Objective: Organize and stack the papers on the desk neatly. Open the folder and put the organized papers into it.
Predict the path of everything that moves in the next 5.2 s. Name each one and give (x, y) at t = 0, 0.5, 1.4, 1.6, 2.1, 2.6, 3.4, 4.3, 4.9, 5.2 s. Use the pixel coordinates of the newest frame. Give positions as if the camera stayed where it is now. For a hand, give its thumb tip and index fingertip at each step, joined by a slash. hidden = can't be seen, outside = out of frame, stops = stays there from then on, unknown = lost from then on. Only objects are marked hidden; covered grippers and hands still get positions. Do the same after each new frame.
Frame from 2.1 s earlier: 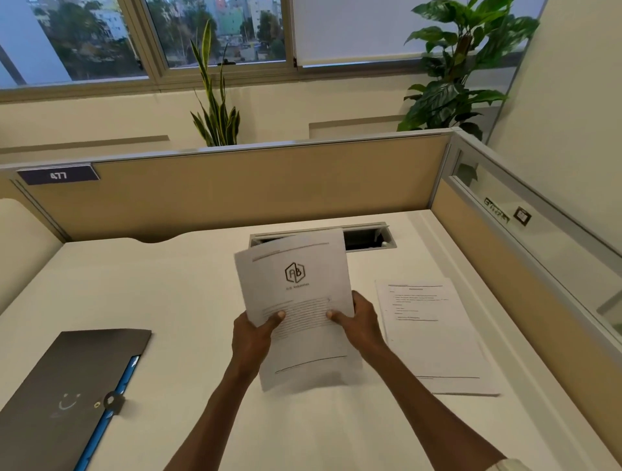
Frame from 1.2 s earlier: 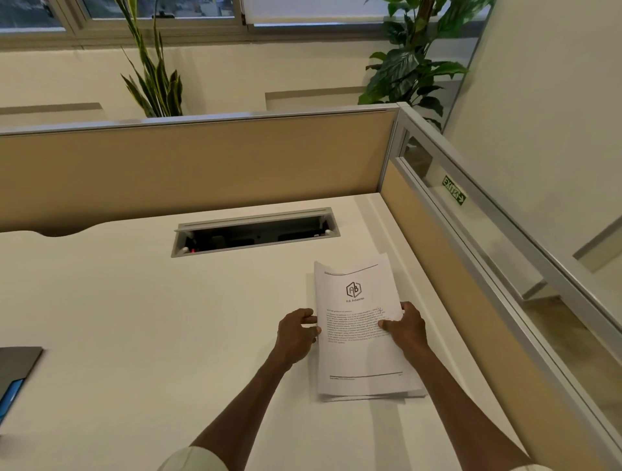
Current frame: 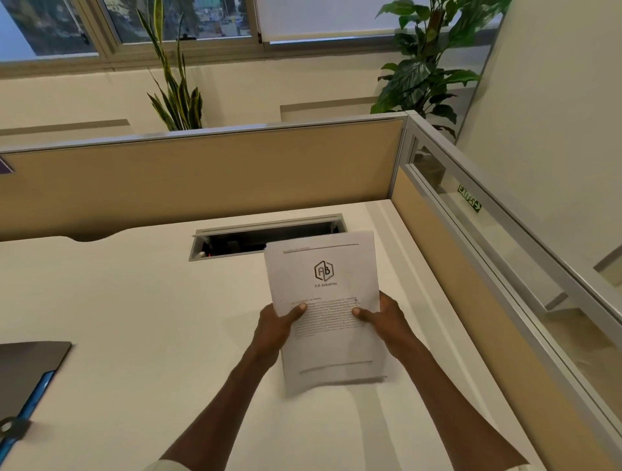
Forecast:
stack of printed papers with logo: (328, 311) (296, 303) (329, 323) (337, 332) stops
gray and blue accordion folder: (23, 388) (23, 388) (23, 388) (23, 388) (23, 388) (23, 388) outside (128, 382) (152, 371) (175, 365)
left hand: (307, 306)/(304, 299) (283, 314)/(272, 300) (287, 335)/(289, 331) (292, 355)/(292, 344) (273, 353)/(270, 346) (101, 394)/(105, 387) (8, 425)/(18, 423) (60, 351)/(61, 332) (26, 366)/(25, 345) (66, 362)/(73, 345)
right hand: (352, 310)/(359, 290) (324, 313)/(330, 297) (351, 340)/(362, 330) (359, 347)/(373, 335) (364, 337)/(388, 331) (289, 343)/(300, 324) (146, 424)/(145, 425) (85, 351)/(84, 369) (149, 349)/(142, 365) (197, 355)/(198, 347)

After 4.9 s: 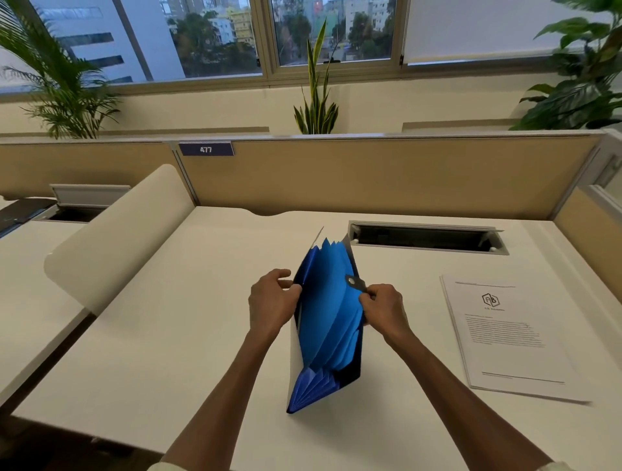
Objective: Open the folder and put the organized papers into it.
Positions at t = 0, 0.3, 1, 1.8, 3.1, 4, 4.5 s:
stack of printed papers with logo: (505, 332) (505, 332) (505, 332) (497, 335) (444, 263) (400, 294) (391, 305)
gray and blue accordion folder: (326, 325) (337, 328) (336, 337) (338, 344) (340, 345) (349, 339) (355, 333)
left hand: (296, 285)/(288, 271) (320, 289)/(318, 280) (376, 302)/(381, 297) (387, 304)/(393, 302) (381, 295)/(376, 284) (379, 289)/(378, 280) (370, 285)/(368, 278)
right hand: (367, 298)/(364, 309) (391, 317)/(387, 311) (457, 308)/(462, 315) (520, 328)/(547, 340) (478, 267)/(475, 257) (422, 282)/(423, 285) (425, 275)/(425, 266)

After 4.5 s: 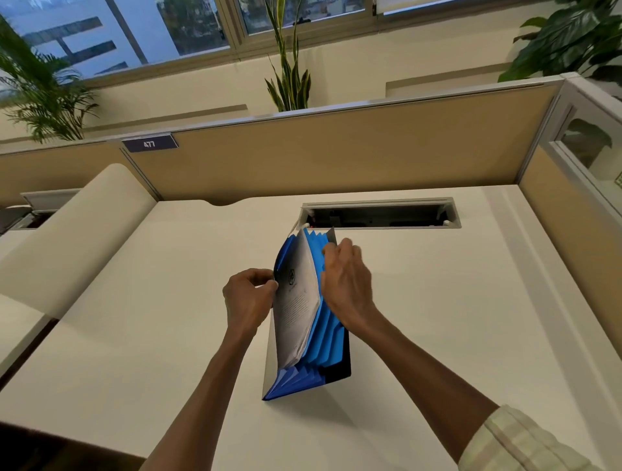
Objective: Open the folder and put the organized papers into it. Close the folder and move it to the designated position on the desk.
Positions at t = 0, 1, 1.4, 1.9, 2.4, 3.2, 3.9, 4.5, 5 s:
gray and blue accordion folder: (306, 319) (305, 328) (305, 328) (305, 329) (308, 328) (273, 307) (244, 244) (257, 229) (259, 225)
left hand: (273, 282)/(273, 275) (328, 357)/(323, 342) (325, 358)/(322, 339) (326, 356)/(322, 334) (281, 348)/(272, 326) (243, 329)/(236, 314) (221, 262)/(217, 255) (233, 242)/(225, 235) (235, 237)/(226, 231)
right hand: (328, 268)/(328, 258) (358, 312)/(364, 324) (348, 317)/(343, 321) (346, 348)/(347, 349) (349, 344)/(366, 338) (304, 339)/(314, 338) (271, 264)/(276, 262) (278, 244)/(292, 233) (280, 241)/(294, 230)

